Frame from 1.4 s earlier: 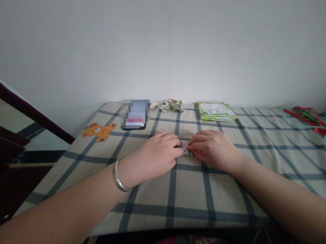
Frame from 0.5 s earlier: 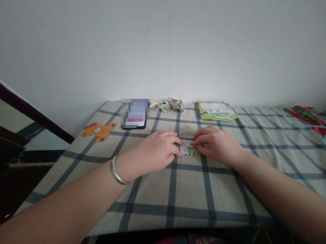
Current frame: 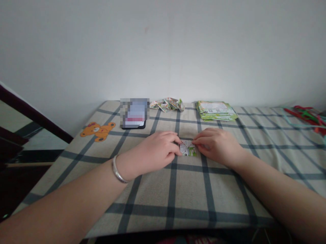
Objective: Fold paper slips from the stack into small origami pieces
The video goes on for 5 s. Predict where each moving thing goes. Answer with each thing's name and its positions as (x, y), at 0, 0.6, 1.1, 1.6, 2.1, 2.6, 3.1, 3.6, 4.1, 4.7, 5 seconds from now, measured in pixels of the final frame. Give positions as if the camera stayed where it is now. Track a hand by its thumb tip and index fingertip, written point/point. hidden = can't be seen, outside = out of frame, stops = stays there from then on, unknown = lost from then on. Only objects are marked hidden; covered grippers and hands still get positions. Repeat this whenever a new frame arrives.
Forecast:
folded green and white printed paper slip: (188, 148) (187, 148) (185, 149) (185, 151) (186, 141) (186, 142) stops
left hand: (173, 150)/(182, 157) (182, 153)/(185, 145) (181, 151)/(182, 141) (181, 147)/(180, 145) (178, 136)/(180, 138) (177, 139)/(180, 139) (182, 149)/(181, 147) (181, 150)/(180, 148) (180, 150)/(177, 150) stops
right hand: (198, 145)/(193, 146) (193, 144)/(190, 142) (189, 144)/(187, 143) (188, 146)/(186, 144) (191, 146)/(190, 145) (193, 145)/(190, 146) (190, 152)/(187, 149) (191, 153)/(189, 151) (191, 150)/(191, 152) (195, 146)/(194, 148) (193, 147)/(194, 151)

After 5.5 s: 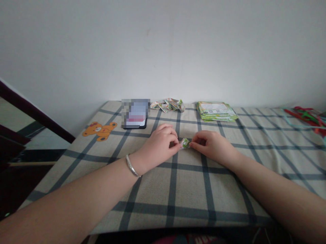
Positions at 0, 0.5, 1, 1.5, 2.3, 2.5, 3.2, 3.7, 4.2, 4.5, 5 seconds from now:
left hand: (182, 145)/(178, 148) (182, 144)/(176, 148) (182, 146)/(181, 146) (181, 147)/(187, 143) (181, 147)/(185, 146) (181, 147)/(184, 147) (179, 151)/(183, 151) (178, 151)/(182, 153) (174, 150)/(179, 153) (174, 150)/(178, 153) (174, 149)/(176, 152)
right hand: (190, 144)/(194, 148) (190, 145)/(191, 143) (190, 148)/(189, 149) (190, 146)/(188, 147) (190, 148)/(187, 148) (190, 148)/(187, 149) (190, 150)/(190, 152) (195, 151)/(193, 152) unknown

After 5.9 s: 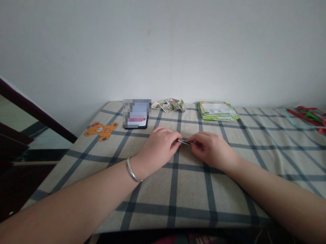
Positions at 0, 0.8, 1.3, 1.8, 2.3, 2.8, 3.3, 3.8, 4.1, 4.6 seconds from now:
left hand: (180, 142)/(181, 142) (181, 140)/(183, 138) (184, 146)/(186, 140) (183, 146)/(185, 140) (183, 147)/(186, 136) (182, 146)/(187, 143) (180, 149)/(185, 147) (180, 149)/(184, 150) (180, 148)/(184, 150) (181, 150)/(184, 146)
right hand: (194, 146)/(189, 144) (188, 146)/(187, 144) (187, 146)/(188, 142) (186, 145)/(187, 141) (188, 145)/(187, 141) (191, 146)/(187, 146) (189, 148)/(185, 149) (190, 151)/(186, 152) (189, 151)/(186, 152) (186, 150)/(187, 143)

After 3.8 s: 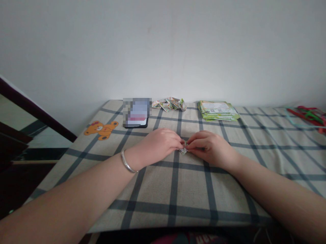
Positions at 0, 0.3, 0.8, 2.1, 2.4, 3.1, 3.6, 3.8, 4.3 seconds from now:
folded green and white printed paper slip: (184, 148) (184, 147) (185, 145) (184, 140) (186, 142) (187, 140) (189, 142) (190, 140) (187, 138)
left hand: (181, 148)/(185, 149) (180, 147)/(184, 149) (181, 149)/(184, 145) (184, 143)/(180, 142) (187, 147)/(180, 145) (185, 143)/(181, 143) (185, 144)/(180, 147) (185, 144)/(181, 145) (182, 137)/(177, 143)
right hand: (190, 150)/(186, 152) (189, 150)/(187, 152) (186, 149)/(187, 142) (189, 143)/(190, 144) (189, 144)/(190, 146) (190, 143)/(194, 147) (189, 145)/(191, 146) (190, 142)/(195, 145) (189, 139)/(192, 144)

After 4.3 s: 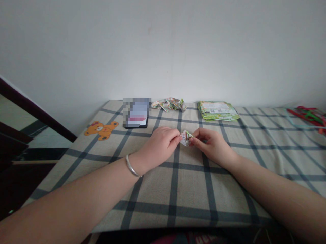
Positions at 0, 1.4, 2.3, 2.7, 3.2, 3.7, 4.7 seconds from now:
left hand: (182, 137)/(177, 144) (184, 143)/(184, 144) (182, 142)/(183, 143) (178, 139)/(180, 140) (177, 138)/(181, 136) (177, 133)/(180, 132) (178, 135)/(178, 134)
right hand: (189, 139)/(192, 145) (190, 146)/(188, 145) (191, 145)/(191, 146) (191, 144)/(193, 144) (193, 141)/(196, 140) (195, 134)/(200, 133) (198, 136)/(195, 135)

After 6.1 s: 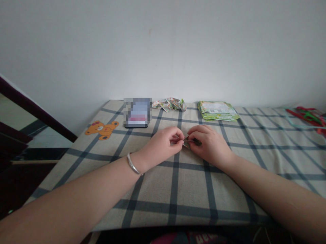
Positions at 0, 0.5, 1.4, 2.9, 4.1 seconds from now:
left hand: (182, 142)/(184, 141) (180, 142)/(184, 139) (176, 136)/(180, 134) (183, 139)/(180, 137) (184, 144)/(184, 144)

